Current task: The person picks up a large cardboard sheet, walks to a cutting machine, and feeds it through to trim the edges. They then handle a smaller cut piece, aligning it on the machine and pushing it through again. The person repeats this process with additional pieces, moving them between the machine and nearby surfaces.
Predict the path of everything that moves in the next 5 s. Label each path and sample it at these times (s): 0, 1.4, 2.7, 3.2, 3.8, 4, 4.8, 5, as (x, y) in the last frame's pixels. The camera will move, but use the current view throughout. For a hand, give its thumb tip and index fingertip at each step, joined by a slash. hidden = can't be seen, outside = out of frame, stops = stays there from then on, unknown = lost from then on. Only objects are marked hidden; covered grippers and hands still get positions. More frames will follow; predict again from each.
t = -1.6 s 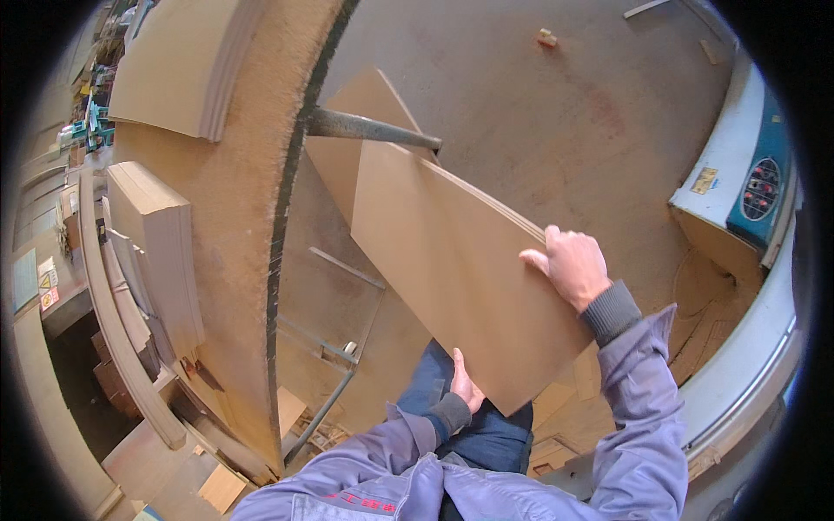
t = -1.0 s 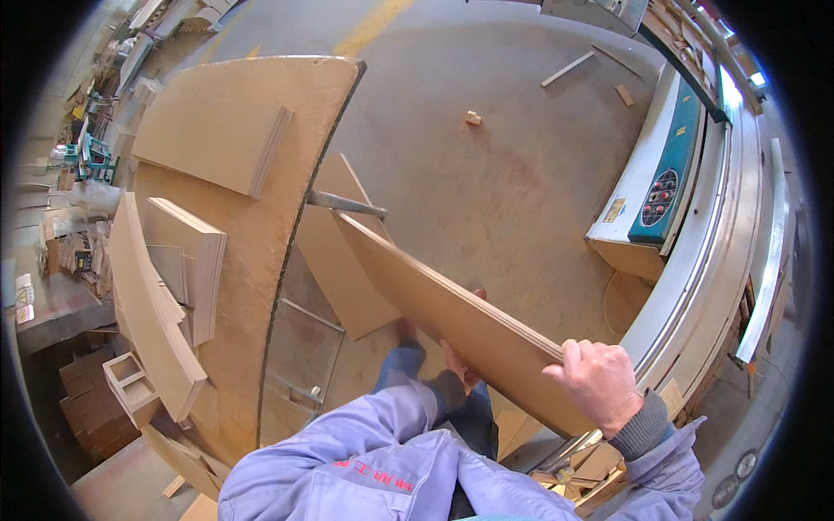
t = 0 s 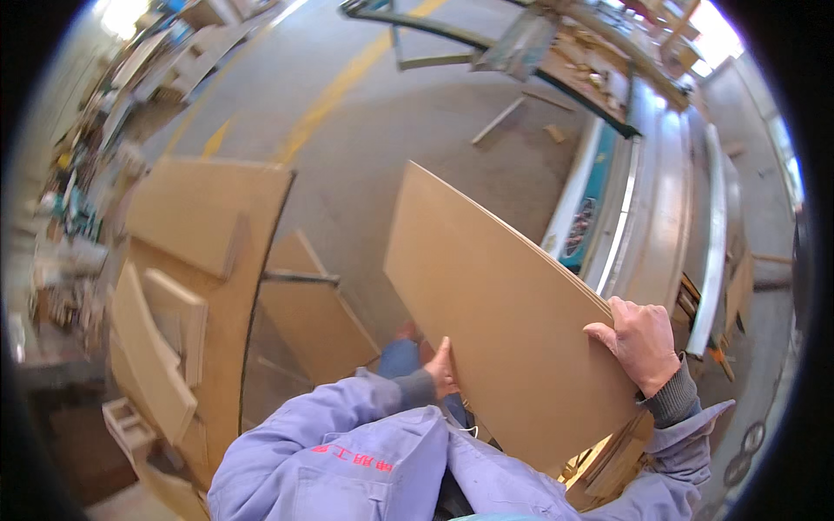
stack of wide brown fiberboard sheets: (508, 319) (541, 109) (551, 108) stops
stack of narrow brown fiberboard panels: (185, 224) (185, 224) (198, 225) (218, 221) stops
left hand: (445, 336)/(464, 357) (540, 143)/(541, 160) (254, 305)/(255, 308) (269, 322)/(272, 324) (265, 323)/(269, 325) (266, 326)/(270, 327) stops
right hand: (591, 329)/(620, 319) (610, 114)/(611, 108) (282, 225)/(277, 221) (306, 239)/(293, 223) (308, 240)/(296, 220) (308, 241)/(297, 223) (313, 246)/(300, 223) (313, 250)/(300, 228)

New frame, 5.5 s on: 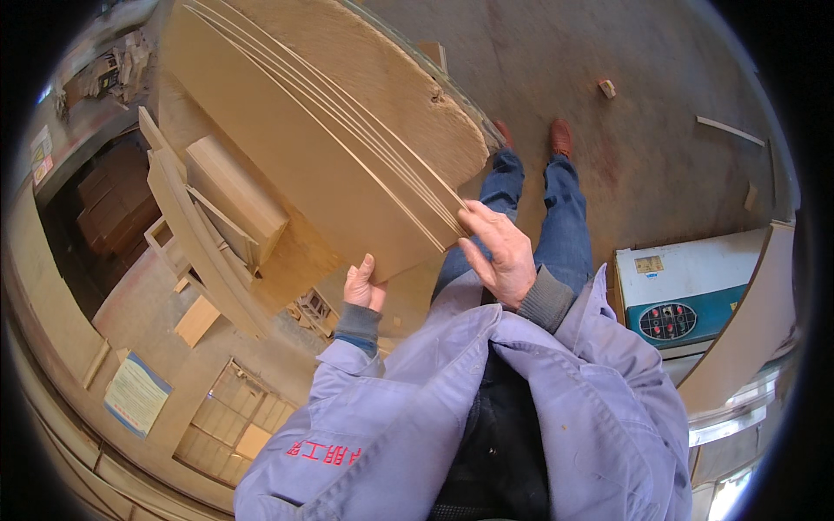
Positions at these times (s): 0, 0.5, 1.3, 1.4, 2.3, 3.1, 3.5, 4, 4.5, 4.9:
stack of wide brown fiberboard sheets: (749, 319) (749, 319) (749, 319) (749, 319) (734, 321) (741, 333) (733, 342) (728, 348) (726, 354) (725, 363)
stack of narrow brown fiberboard panels: (323, 146) (271, 132) (294, 169) stops
left hand: (366, 259)/(370, 245) (365, 250)/(366, 242) (527, 201)/(499, 143) (649, 226)/(658, 168) (755, 129)/(746, 111) (749, 156)/(723, 147) (722, 197)/(690, 193) (707, 199)/(672, 193) (701, 212)/(667, 214) (698, 241)/(671, 235)
right hand: (464, 248)/(467, 215) (396, 226)/(423, 192) (628, 328)/(638, 312) (656, 346)/(667, 335) (668, 378)/(663, 381) (697, 385)/(694, 384) (703, 384)/(702, 384) (703, 389)/(702, 388) (702, 392)/(701, 390) (705, 395)/(705, 393)

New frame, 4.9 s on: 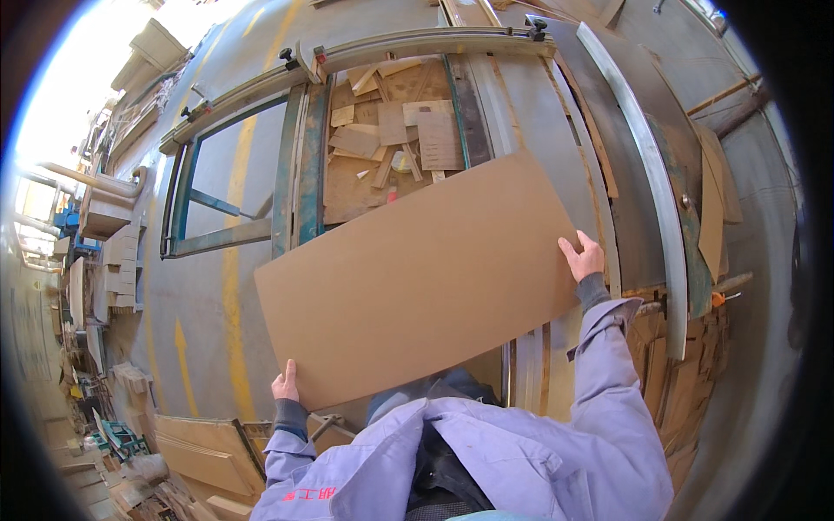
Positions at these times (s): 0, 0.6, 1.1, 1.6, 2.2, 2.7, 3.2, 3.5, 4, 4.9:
stack of wide brown fiberboard sheets: (424, 280) (439, 232) (479, 220) (519, 231) (538, 225) (569, 205) (628, 191) (655, 217) (658, 217) (650, 200)
left hand: (289, 360)/(298, 372) (327, 328)/(337, 332) (408, 329)/(421, 332) (386, 267)/(392, 265) (424, 325)/(431, 324) (481, 292)/(486, 294) (587, 303)/(582, 309) (687, 186)/(676, 196) (626, 31)/(627, 44) (585, 10)/(596, 27)
right hand: (561, 239)/(576, 228) (553, 247)/(575, 231) (463, 330)/(466, 324) (533, 347)/(548, 331) (586, 330)/(593, 317) (624, 301)/(623, 293) (610, 342)/(633, 316) (623, 356)/(639, 345) (598, 414)/(612, 416) (601, 437)/(618, 450)

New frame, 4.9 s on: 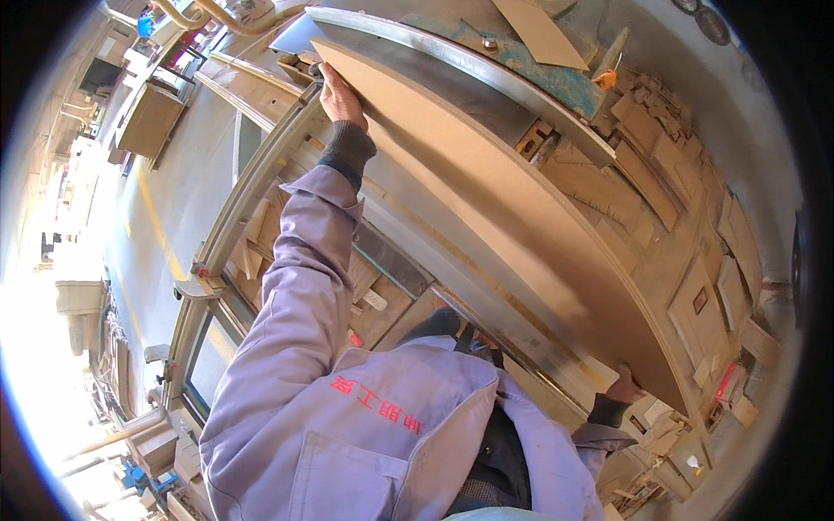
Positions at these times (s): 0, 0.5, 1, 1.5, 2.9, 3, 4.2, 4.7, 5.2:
stack of wide brown fiberboard sheets: (515, 221) (511, 219) (516, 217) (513, 209) (465, 181) (464, 180) (503, 179) (491, 166) (491, 160)
left hand: (317, 68)/(343, 62) (298, 71)/(325, 62) (305, 63)/(329, 56) (268, 80)/(306, 75) (275, 75)/(312, 73) (271, 75)/(310, 73) (349, 139)/(350, 142) (375, 143)/(352, 145) (394, 138)/(362, 137)
right hand: (622, 364)/(645, 358) (627, 359)/(653, 354) (628, 359)/(655, 353) (648, 354)/(650, 350) (630, 334)/(619, 348) (627, 335)/(618, 348) (631, 251)/(638, 245) (616, 234)/(623, 231) (615, 231)/(622, 230)

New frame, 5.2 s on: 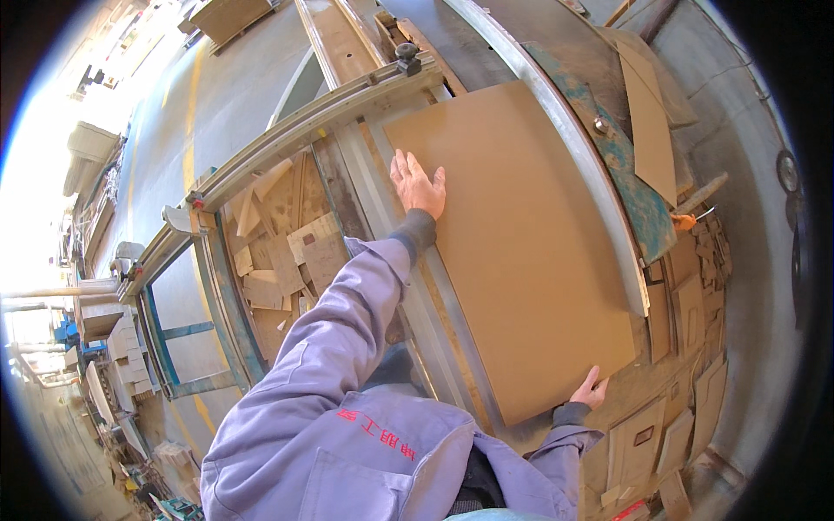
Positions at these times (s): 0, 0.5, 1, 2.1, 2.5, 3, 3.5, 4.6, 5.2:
stack of wide brown fiberboard sheets: (524, 245) (521, 242) (519, 249) (533, 271) (573, 239) (625, 301) (648, 274) (541, 245) (521, 259)
left hand: (442, 171)/(410, 154) (442, 175)/(411, 157) (463, 264)/(435, 234) (499, 314)/(479, 289) (409, 353)/(406, 346) (427, 285)/(422, 273) (421, 269)/(426, 260) (392, 402)/(394, 404) (450, 246)/(431, 229)
right hand: (597, 367)/(605, 366) (596, 374)/(610, 373) (597, 365)/(606, 363) (609, 345)/(614, 348) (629, 345)/(630, 344) (629, 364)/(645, 348) (641, 372)/(658, 358) (608, 381)/(623, 377) (596, 377)/(612, 372)

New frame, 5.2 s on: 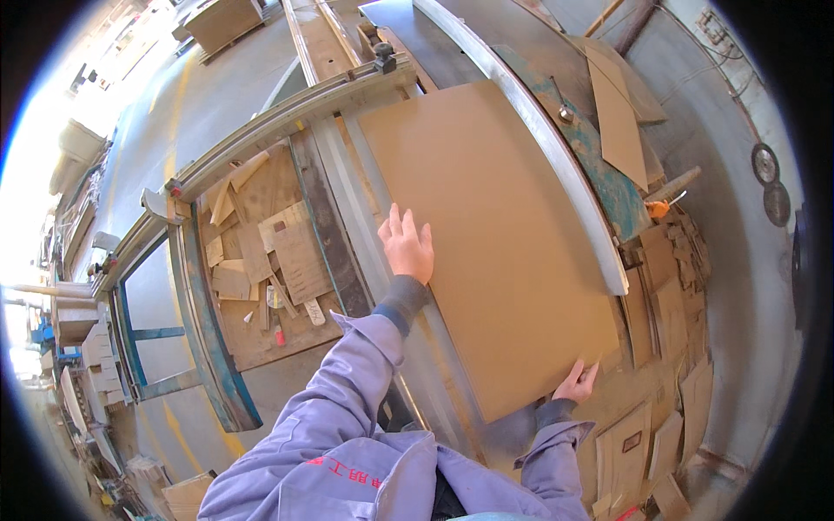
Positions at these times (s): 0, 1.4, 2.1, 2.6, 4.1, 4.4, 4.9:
stack of wide brown fiberboard sheets: (495, 241) (489, 239) (487, 236) (482, 231) (468, 225) (468, 220) (462, 213)
left hand: (426, 227)/(408, 211) (434, 248)/(407, 228) (434, 250)/(420, 232) (431, 244)/(413, 227) (455, 323)/(434, 299) (454, 319)/(436, 295) (448, 307)/(429, 284)
right hand: (581, 361)/(597, 357) (579, 358)/(596, 358) (582, 350)/(596, 348) (580, 345)/(597, 342) (582, 325)/(604, 326) (578, 320)/(602, 322) (574, 307)/(599, 310)

